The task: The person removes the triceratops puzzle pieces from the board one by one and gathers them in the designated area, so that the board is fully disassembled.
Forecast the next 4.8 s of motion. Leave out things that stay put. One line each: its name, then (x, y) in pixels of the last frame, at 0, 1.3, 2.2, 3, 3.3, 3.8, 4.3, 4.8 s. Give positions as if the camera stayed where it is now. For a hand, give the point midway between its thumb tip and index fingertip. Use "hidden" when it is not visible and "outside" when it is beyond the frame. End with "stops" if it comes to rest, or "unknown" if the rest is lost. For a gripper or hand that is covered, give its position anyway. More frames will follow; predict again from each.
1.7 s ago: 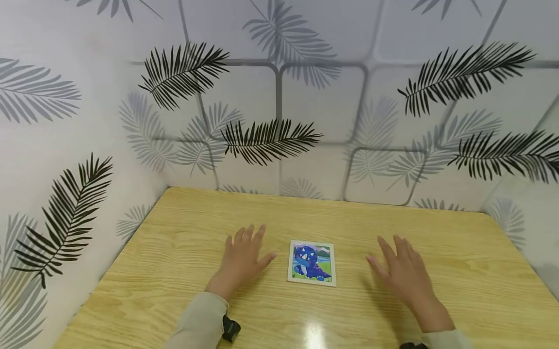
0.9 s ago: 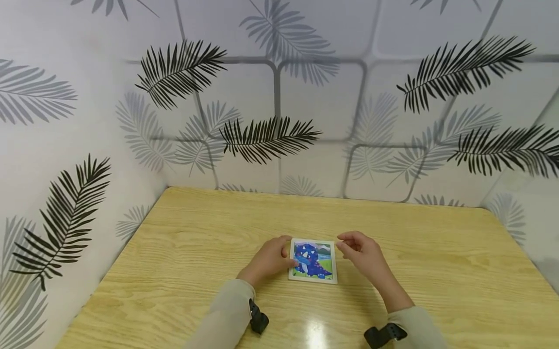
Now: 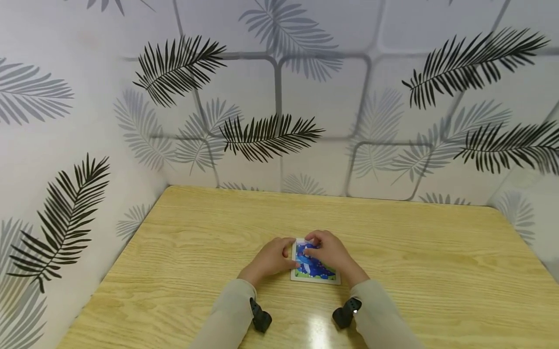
blue and pink corner puzzle piece: (303, 248) (303, 246) (302, 245) (323, 242) (338, 243) (353, 250) stops
right hand: (304, 240) (300, 241) (301, 239) (323, 231) (337, 231) (350, 237) stops

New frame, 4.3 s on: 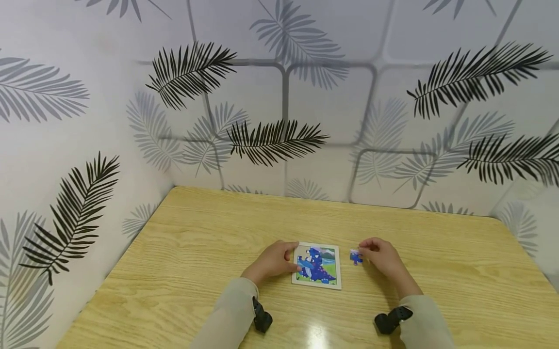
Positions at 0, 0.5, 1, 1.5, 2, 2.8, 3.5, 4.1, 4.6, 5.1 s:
right hand: (354, 241) (355, 240) (354, 238) (344, 235) (326, 238) (309, 246) (308, 247) (310, 243) (314, 240) (315, 237)

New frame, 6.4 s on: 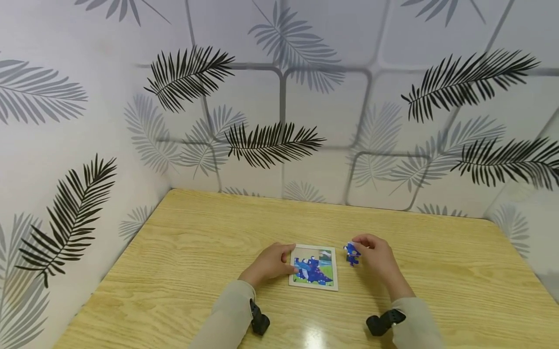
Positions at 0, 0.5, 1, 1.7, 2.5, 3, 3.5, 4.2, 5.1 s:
blue puzzle piece with triceratops frill: (351, 249) (368, 255) (369, 260) stops
right hand: (349, 236) (364, 242) (364, 247) (365, 247) (356, 238) (336, 243) (324, 247) stops

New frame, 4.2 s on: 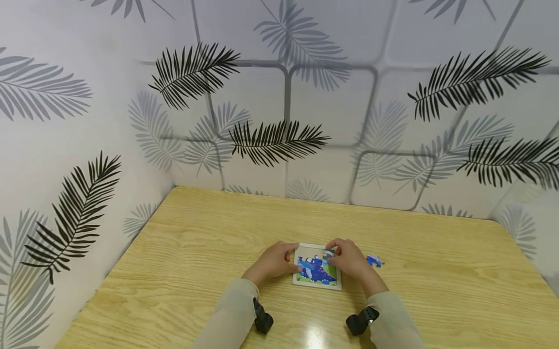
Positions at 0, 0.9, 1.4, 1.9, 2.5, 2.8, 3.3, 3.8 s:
corner puzzle piece with mountain and lake: (328, 255) (329, 253) (334, 251) (357, 250) (387, 257) (395, 260) stops
right hand: (325, 247) (325, 246) (333, 239) (354, 238) (382, 245) (388, 247) stops

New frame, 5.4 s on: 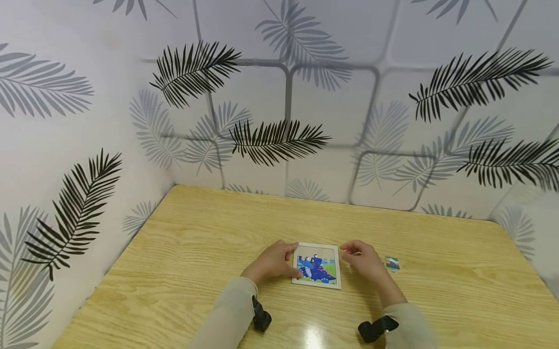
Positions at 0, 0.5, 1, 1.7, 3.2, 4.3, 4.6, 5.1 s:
light blue puzzle piece with triceratops snout: (304, 264) (304, 264) (304, 264) (304, 263) (326, 256) (356, 270) stops
right hand: (338, 245) (315, 247) (307, 252) (306, 254) (328, 244) (355, 257) stops

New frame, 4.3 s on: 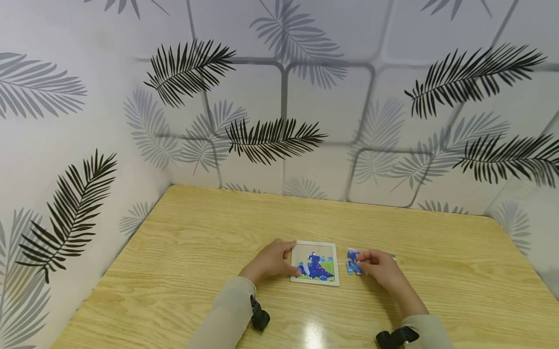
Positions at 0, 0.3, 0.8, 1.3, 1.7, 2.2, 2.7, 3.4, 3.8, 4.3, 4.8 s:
right hand: (353, 254) (353, 254) (352, 253) (345, 251) (333, 252) (316, 250) (312, 250) (312, 251) (313, 249) (316, 247) (317, 246)

